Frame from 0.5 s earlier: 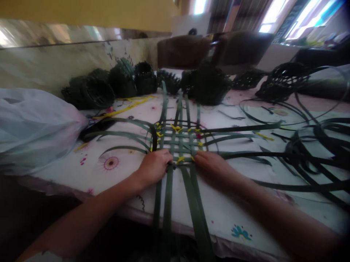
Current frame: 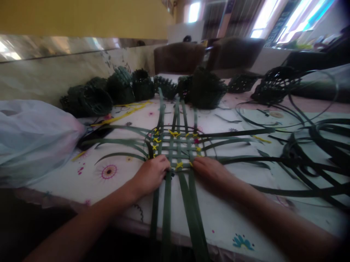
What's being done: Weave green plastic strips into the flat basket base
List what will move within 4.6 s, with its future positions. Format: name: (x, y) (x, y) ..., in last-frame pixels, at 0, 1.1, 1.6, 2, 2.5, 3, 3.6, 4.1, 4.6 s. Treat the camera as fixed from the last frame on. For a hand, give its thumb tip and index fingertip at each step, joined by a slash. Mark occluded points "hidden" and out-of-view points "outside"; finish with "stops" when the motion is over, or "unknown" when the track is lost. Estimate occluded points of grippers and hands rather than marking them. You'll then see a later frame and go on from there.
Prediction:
long green plastic weaving strip: (241, 159) (255, 153) (259, 153) (249, 157) (245, 158) (239, 167) (219, 160) (212, 161) (207, 161)
left hand: (163, 170)/(168, 173) (184, 167)/(189, 167) (191, 169)/(190, 170) stops
right hand: (199, 170)/(194, 172) (197, 167)/(187, 164) (199, 163)/(201, 166) (216, 170)/(216, 175) (227, 180)/(215, 177) (278, 193)/(263, 193) (261, 152)/(240, 160) unknown

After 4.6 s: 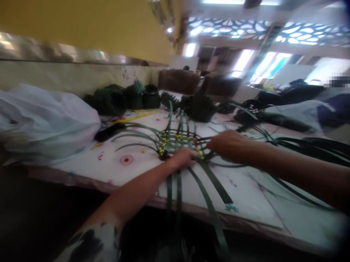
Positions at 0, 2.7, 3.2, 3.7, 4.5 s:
long green plastic weaving strip: (209, 151) hidden hidden (310, 159) (232, 154)

